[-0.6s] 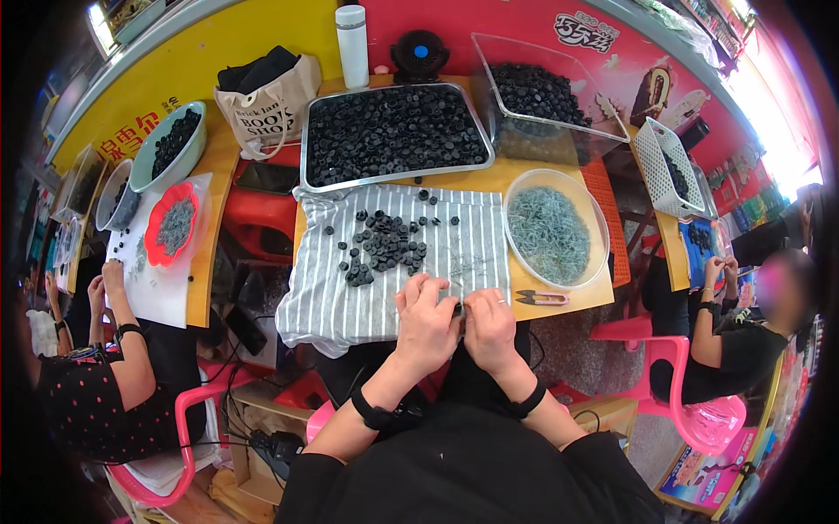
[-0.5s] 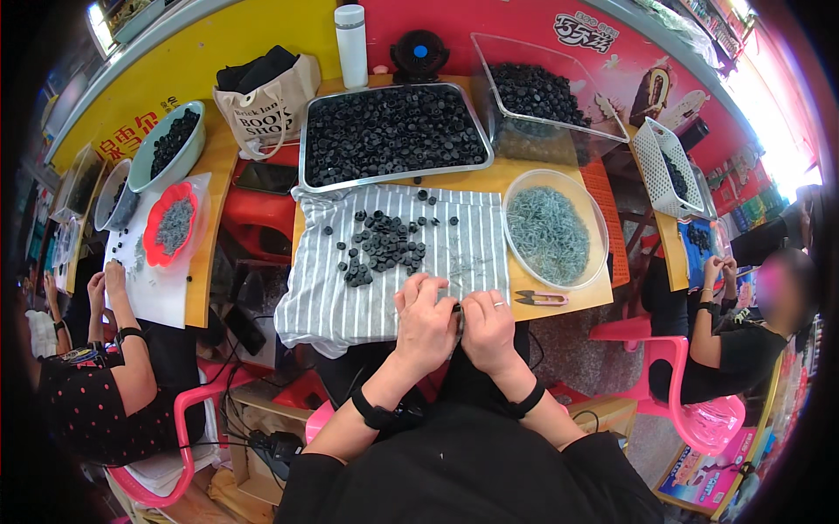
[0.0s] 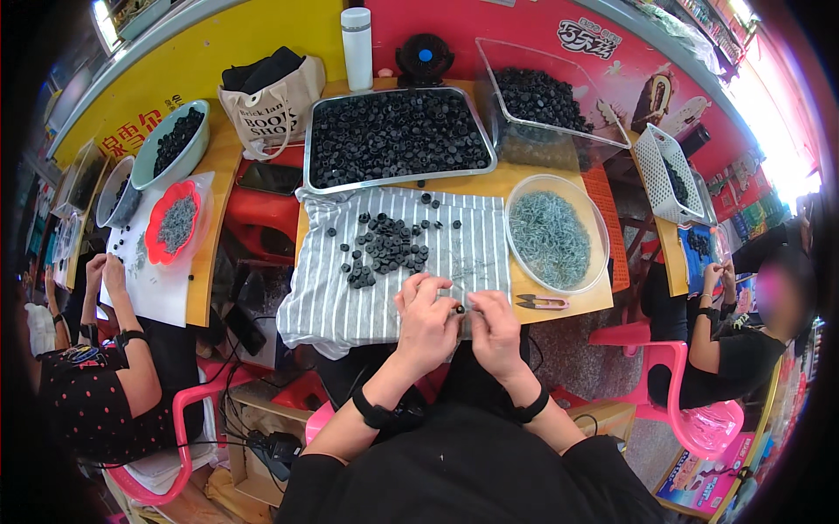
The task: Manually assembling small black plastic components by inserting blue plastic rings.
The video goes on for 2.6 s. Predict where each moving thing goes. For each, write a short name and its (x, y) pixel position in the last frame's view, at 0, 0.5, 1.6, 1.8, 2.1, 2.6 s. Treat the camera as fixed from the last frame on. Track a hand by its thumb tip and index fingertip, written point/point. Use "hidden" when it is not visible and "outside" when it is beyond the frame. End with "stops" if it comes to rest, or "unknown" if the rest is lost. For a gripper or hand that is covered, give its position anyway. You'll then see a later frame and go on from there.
small black plastic cap: (460, 309) hidden (437, 313) (436, 313) (440, 318) (443, 322)
left hand: (453, 317)/(455, 305) (459, 326)/(459, 314) (427, 321)/(434, 307) (429, 317)/(439, 303) stops
right hand: (471, 317)/(469, 304) (460, 323)/(468, 315) (467, 322)/(472, 315) (463, 328)/(469, 321) (452, 330)/(460, 323) (448, 331)/(454, 323)

